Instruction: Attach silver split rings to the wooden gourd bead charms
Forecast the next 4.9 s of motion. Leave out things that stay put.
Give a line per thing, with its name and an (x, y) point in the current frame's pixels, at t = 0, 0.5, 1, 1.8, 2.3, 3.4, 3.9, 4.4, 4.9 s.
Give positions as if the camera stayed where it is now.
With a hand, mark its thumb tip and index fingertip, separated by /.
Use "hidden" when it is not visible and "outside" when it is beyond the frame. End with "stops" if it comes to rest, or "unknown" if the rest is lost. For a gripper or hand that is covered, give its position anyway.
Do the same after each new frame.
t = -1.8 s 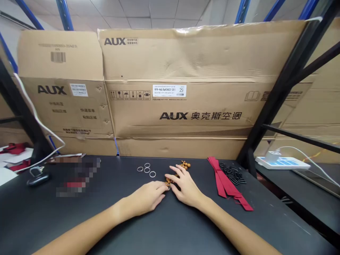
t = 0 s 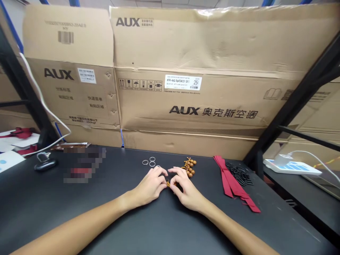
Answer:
wooden gourd bead charm: (169, 184) (173, 182) (173, 179) (171, 182) (171, 182) (182, 174) (182, 175) (183, 173) hidden
left hand: (166, 184)/(166, 189) (169, 188)/(167, 187) (167, 185)/(168, 188) (167, 185)/(167, 188) (167, 185)/(167, 188) (159, 174)/(158, 169) (160, 174)/(160, 168) (160, 173)/(160, 167) (158, 172)/(161, 165)
right hand: (173, 184)/(172, 188) (177, 179)/(176, 183) (177, 179)/(176, 183) (175, 182)/(174, 185) (175, 181)/(173, 185) (180, 175)/(180, 172) (177, 177)/(179, 172) (178, 175)/(180, 169) (185, 173)/(180, 168)

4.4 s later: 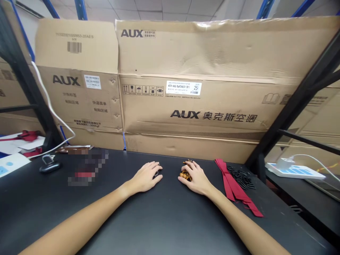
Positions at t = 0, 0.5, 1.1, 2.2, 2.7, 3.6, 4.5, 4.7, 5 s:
wooden gourd bead charm: (184, 176) hidden hidden (198, 178) stops
left hand: (161, 176)/(162, 170) (159, 174)/(162, 168) (155, 172)/(159, 164) (167, 188)/(167, 173) (168, 191)/(168, 174) unknown
right hand: (180, 178)/(181, 172) (186, 176)/(181, 171) (188, 173)/(181, 170) (174, 193)/(172, 174) (173, 196)/(172, 175) unknown

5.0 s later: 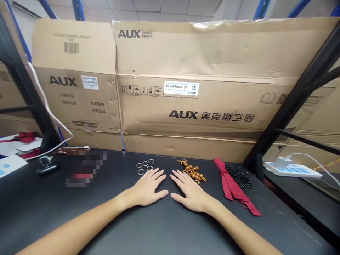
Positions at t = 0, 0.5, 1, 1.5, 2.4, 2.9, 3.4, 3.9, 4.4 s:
silver split ring: (149, 168) (153, 170) (158, 170) (165, 178) (165, 184) (163, 181) (165, 182) (167, 183) (166, 185)
wooden gourd bead charm: (196, 178) (196, 178) (193, 175) (176, 186) (176, 184) (176, 188) (175, 186) (172, 186) (172, 186)
left hand: (167, 193)/(167, 176) (167, 193)/(169, 177) (166, 191)/(168, 177) (165, 190)/(167, 179) (166, 184)/(164, 188) (163, 181)/(164, 187) (166, 182)/(166, 188) stops

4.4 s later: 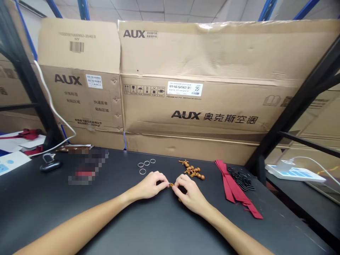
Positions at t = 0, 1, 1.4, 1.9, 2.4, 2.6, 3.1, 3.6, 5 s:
silver split ring: (168, 185) (169, 186) (168, 186) (168, 186) (169, 186) (167, 186) (167, 185) (175, 157) (175, 157)
wooden gourd bead charm: (173, 186) (172, 187) (172, 187) (172, 187) (174, 184) (171, 186) (173, 185) (174, 157) (174, 157)
left hand: (169, 183)/(168, 189) (169, 186)/(168, 190) (169, 188)/(168, 190) (170, 189)/(169, 191) (169, 189)/(170, 191) (169, 187)/(169, 189) (168, 188)/(168, 189) (167, 187)/(166, 175) (168, 187)/(167, 175)
right hand: (175, 186)/(178, 192) (174, 185)/(173, 190) (174, 187)/(173, 190) (175, 186)/(173, 190) (178, 182)/(177, 186) (175, 185)/(173, 189) (178, 182)/(178, 181) (177, 186)/(175, 178) (175, 189)/(173, 177)

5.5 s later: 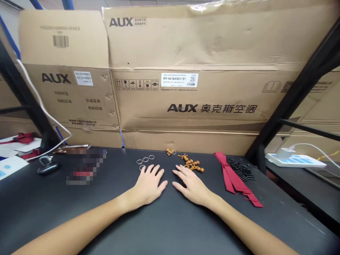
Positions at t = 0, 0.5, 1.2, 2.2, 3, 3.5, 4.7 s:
silver split ring: (142, 168) (154, 168) (164, 171) (169, 179) (168, 181) (168, 179) (170, 181)
wooden gourd bead charm: (188, 165) (186, 165) (183, 164) (179, 175) (179, 178) (175, 175) (173, 180)
left hand: (166, 181)/(165, 171) (167, 184)/(170, 176) (166, 181)/(167, 174) (167, 184)/(170, 184) (169, 184)/(166, 184) (167, 182)/(164, 186) (168, 182)/(170, 187)
right hand: (174, 183)/(173, 171) (182, 173)/(178, 168) (187, 171)/(182, 165) (182, 174)/(180, 177) (182, 177)/(180, 180) (177, 175)/(178, 178) (174, 178)/(177, 183)

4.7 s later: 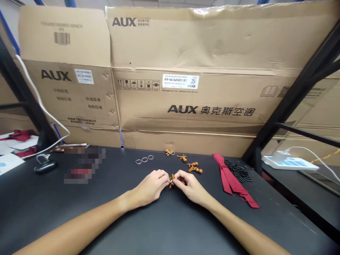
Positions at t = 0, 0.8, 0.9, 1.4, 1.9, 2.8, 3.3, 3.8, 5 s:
left hand: (168, 182)/(169, 187) (168, 180)/(169, 187) (168, 181)/(169, 188) (169, 182)/(170, 188) (169, 181)/(170, 187) (171, 189)/(168, 191) (169, 188)/(166, 186) (167, 185)/(166, 186) (167, 186)/(166, 187)
right hand: (173, 179)/(176, 183) (173, 179)/(176, 185) (173, 180)/(176, 185) (174, 182)/(177, 185) (174, 181)/(175, 184) (173, 186)/(172, 187) (173, 184)/(172, 186) stops

